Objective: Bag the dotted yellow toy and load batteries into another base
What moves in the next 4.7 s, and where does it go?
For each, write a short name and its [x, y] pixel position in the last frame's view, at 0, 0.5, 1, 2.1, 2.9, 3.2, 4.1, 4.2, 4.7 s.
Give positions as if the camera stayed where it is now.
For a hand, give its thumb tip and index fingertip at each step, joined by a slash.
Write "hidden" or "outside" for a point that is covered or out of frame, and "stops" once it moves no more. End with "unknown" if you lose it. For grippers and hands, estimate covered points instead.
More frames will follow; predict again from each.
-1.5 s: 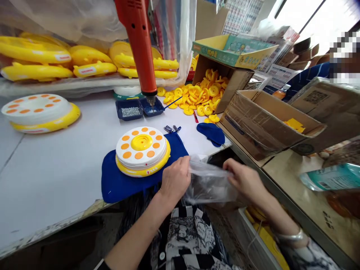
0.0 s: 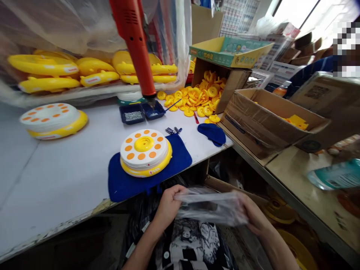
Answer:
clear plastic bag: [210, 206] [160, 203] [154, 200] [147, 149] [134, 160] [141, 158] [150, 172] [151, 172] [149, 176]
yellow and white round toy with orange dots: [146, 151] [146, 151] [143, 154] [196, 183] [153, 202] [157, 183] [150, 162] [151, 163] [147, 166]
left hand: [190, 194]/[189, 199] [124, 188]/[125, 169] [124, 187]/[133, 165] [124, 158]/[132, 151] [111, 177]/[130, 164] [121, 187]/[124, 169] [143, 202]/[148, 190] [144, 202]/[150, 191] [129, 200]/[135, 192]
right hand: [236, 196]/[235, 205] [177, 146]/[177, 145] [160, 143]/[164, 141] [222, 172]/[204, 166] [181, 179]/[170, 161] [181, 170]/[181, 158] [184, 162]/[180, 152] [181, 161]/[177, 155] [173, 155]/[175, 154]

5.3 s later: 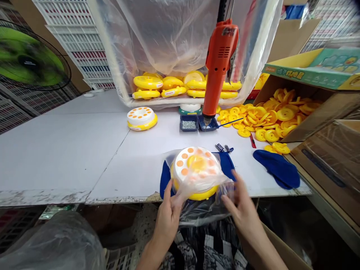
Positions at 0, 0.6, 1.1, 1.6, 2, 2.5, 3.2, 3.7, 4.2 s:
clear plastic bag: [198, 187] [197, 180] [197, 174] [195, 181] [200, 185] [202, 190] [213, 260] [207, 262] [200, 258]
yellow and white round toy with orange dots: [196, 171] [194, 167] [193, 160] [193, 161] [194, 163] [194, 165] outside [198, 230] [194, 231]
left hand: [180, 197]/[172, 180] [172, 208]/[176, 191] [173, 197]/[174, 183] [180, 204]/[177, 191] [175, 214]/[175, 202] [180, 216]/[169, 196] [155, 206]/[165, 192] unknown
right hand: [225, 196]/[232, 175] [185, 188]/[171, 175] [180, 179]/[175, 160] [219, 171]/[222, 167] [240, 188]/[242, 189] [237, 198]/[244, 183] [276, 196]/[264, 199] [271, 260]/[268, 269] [242, 244]/[236, 255]

